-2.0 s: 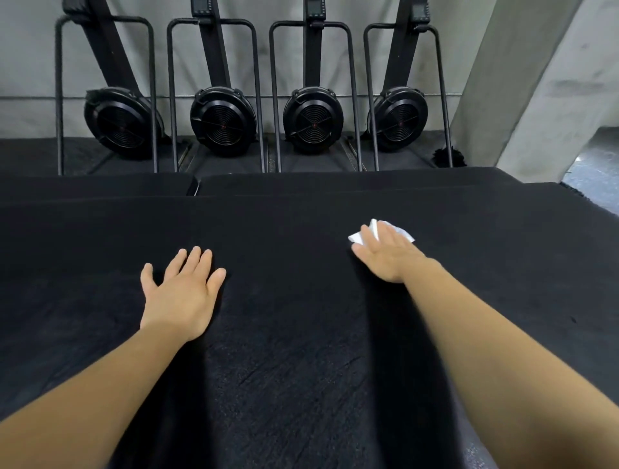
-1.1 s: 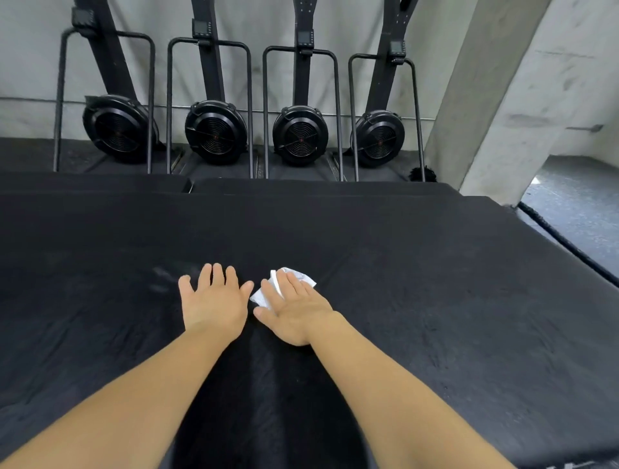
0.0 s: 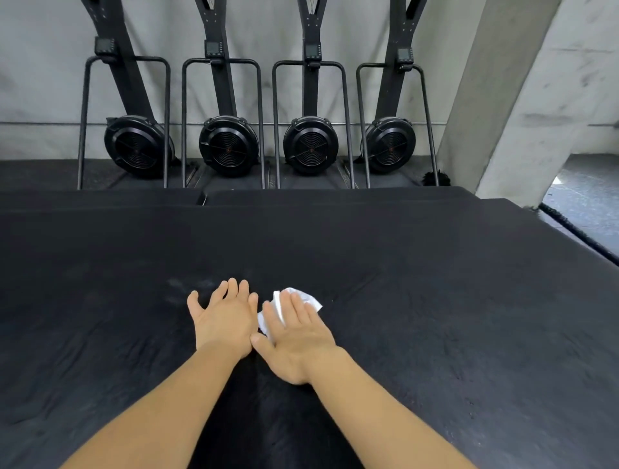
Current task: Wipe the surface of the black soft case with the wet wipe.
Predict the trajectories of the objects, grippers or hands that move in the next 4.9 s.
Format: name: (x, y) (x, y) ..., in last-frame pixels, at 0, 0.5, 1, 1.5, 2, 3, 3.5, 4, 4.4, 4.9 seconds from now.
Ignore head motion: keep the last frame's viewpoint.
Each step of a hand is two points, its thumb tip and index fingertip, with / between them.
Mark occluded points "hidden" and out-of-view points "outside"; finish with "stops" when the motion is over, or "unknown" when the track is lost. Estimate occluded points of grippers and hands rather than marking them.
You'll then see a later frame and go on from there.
white wet wipe: (288, 305) (355, 265) (300, 316) (249, 355) (359, 292) (330, 321) (322, 336) (309, 358) (373, 314) (243, 426)
left hand: (248, 307)/(246, 282) (247, 293)/(240, 274) (232, 289)/(232, 287) (210, 342)/(206, 336) (213, 344)/(207, 331) (215, 343)/(209, 339) (215, 344)/(208, 337) (213, 344)/(206, 340) (211, 344)/(205, 342) (206, 354)/(200, 334)
right hand: (258, 333)/(270, 297) (336, 275)/(339, 261) (268, 337)/(287, 303) (260, 368)/(244, 359) (378, 301)/(358, 296) (323, 322)/(330, 328) (334, 343)/(324, 332) (307, 366)/(307, 366) (387, 324)/(377, 314) (260, 443)/(237, 414)

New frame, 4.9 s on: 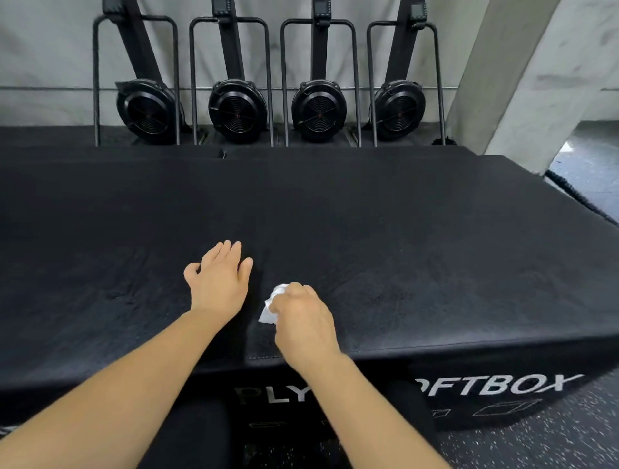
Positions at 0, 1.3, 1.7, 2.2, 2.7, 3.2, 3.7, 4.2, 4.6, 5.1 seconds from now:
white wet wipe: (274, 303) (305, 286) (379, 257) (272, 315) (399, 309) (295, 326) (417, 288) (347, 306) (378, 320) (453, 300)
left hand: (244, 258)/(236, 248) (250, 303)/(240, 278) (251, 303)/(241, 279) (250, 301)/(239, 284) (250, 301)/(239, 279) (249, 301)/(238, 286) (297, 290)/(298, 267) stops
right hand: (287, 313)/(269, 296) (320, 305)/(299, 306) (383, 277)/(363, 276) (255, 362)/(251, 337) (409, 358)/(384, 328) (280, 387)/(281, 351) (411, 311)/(402, 308) (358, 340)/(340, 335) (401, 349)/(384, 338) (464, 312)/(464, 301)

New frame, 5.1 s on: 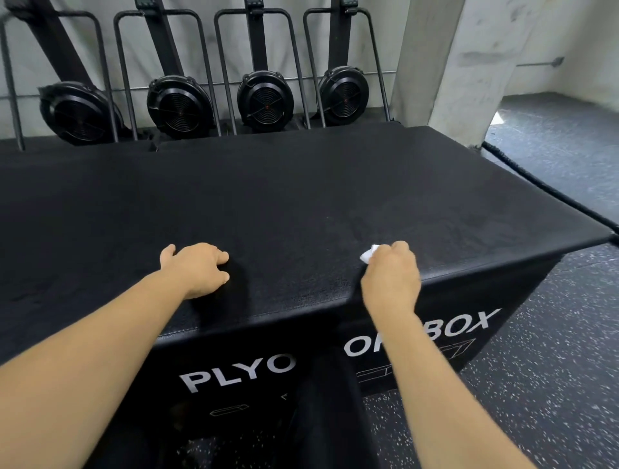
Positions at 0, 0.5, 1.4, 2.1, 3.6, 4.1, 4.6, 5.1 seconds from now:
white wet wipe: (370, 254) (292, 268) (257, 264) (353, 228) (252, 242) (336, 212) (276, 225) (295, 214)
left hand: (222, 269)/(226, 251) (220, 269)/(227, 256) (224, 271)/(228, 255) (225, 273)/(228, 251) (221, 272)/(223, 261) (225, 271)/(229, 248) (220, 272)/(224, 262) (219, 272)/(225, 267)
right hand: (380, 263)/(381, 254) (312, 278)/(298, 268) (268, 270)/(264, 260) (359, 234)/(362, 226) (263, 249)/(255, 237) (352, 223)/(340, 213) (287, 237)/(278, 222) (311, 226)/(302, 213)

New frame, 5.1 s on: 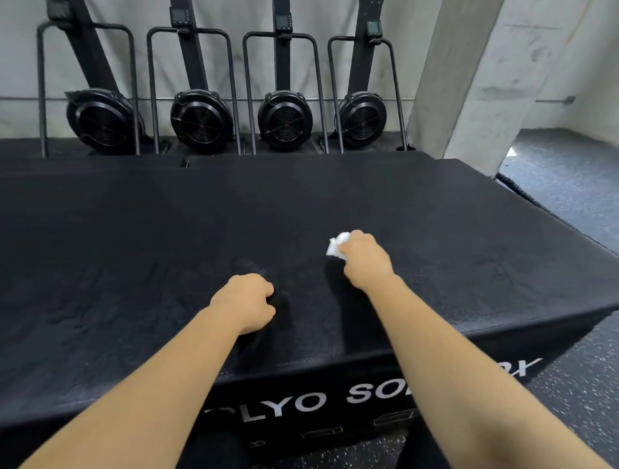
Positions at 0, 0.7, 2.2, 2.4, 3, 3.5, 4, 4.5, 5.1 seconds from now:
white wet wipe: (338, 246) (343, 232) (315, 227) (328, 226) (379, 217) (305, 232) (372, 212) (304, 215) (356, 202)
left hand: (262, 305)/(267, 298) (285, 223)/(290, 221) (316, 269)/(288, 236) stops
right hand: (355, 260)/(344, 244) (350, 241)/(343, 228) (327, 252)/(313, 224) (342, 248)/(327, 215) (387, 226)/(386, 214) (318, 233)/(313, 229) (376, 216)/(380, 210) (319, 222)/(311, 213) (361, 208)/(357, 199)

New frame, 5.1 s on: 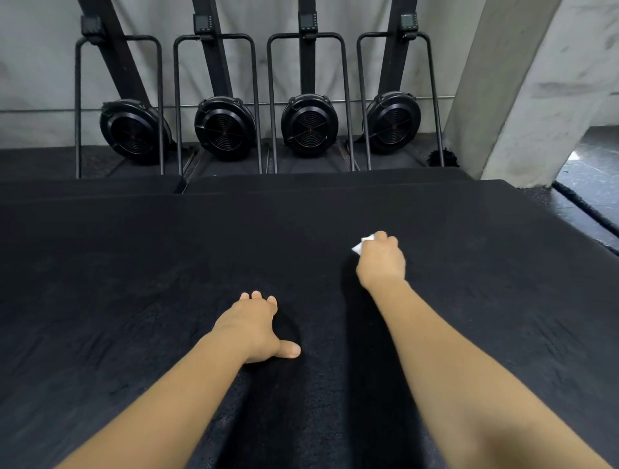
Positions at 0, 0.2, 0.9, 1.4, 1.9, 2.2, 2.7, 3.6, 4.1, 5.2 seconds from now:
white wet wipe: (364, 245) (307, 251) (389, 230) (310, 233) (372, 218) (362, 219) (338, 214) (295, 213) (375, 200) (375, 192)
left hand: (298, 347)/(272, 289) (299, 347)/(273, 291) (290, 242)/(278, 248) (283, 246)/(278, 243) (281, 248)/(278, 247) (281, 246)/(279, 244) (279, 248)/(276, 236) (286, 246)/(282, 229) stops
right hand: (368, 254)/(366, 241) (316, 273)/(301, 254) (398, 245)/(392, 231) (303, 253)/(300, 243) (363, 233)/(360, 223) (339, 234)/(353, 221) (328, 232)/(325, 220) (287, 224)/(286, 232) (367, 212)/(366, 211) (360, 203)/(363, 203)

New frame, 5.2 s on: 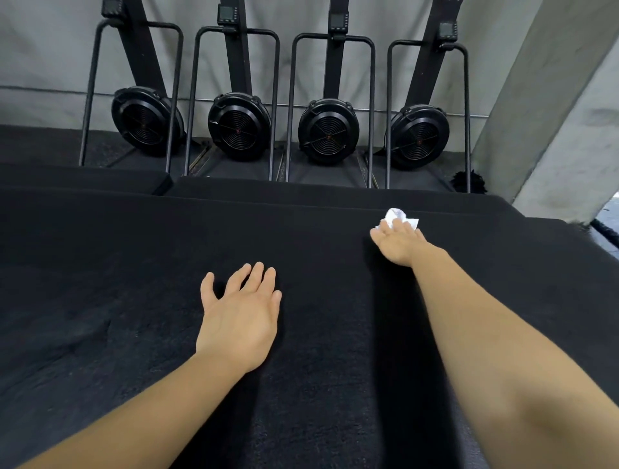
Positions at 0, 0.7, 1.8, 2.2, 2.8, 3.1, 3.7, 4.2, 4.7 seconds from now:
white wet wipe: (398, 219) (347, 207) (377, 218) (431, 209) (385, 230) (440, 216) (382, 244) (424, 230) (415, 251)
left hand: (273, 289)/(270, 261) (284, 288)/(283, 258) (362, 267)/(356, 243) (364, 275)/(360, 252) (358, 275)/(353, 256) (356, 276)/(354, 255) (348, 273)/(341, 243) (339, 270)/(333, 246) (336, 275)/(331, 263)
right hand: (377, 232)/(380, 231) (333, 215)/(336, 223) (366, 234)/(361, 227) (412, 221)/(416, 216) (376, 245)/(367, 247) (426, 226)/(421, 231) (366, 266)/(360, 255) (414, 247)/(405, 233) (398, 274)/(395, 268)

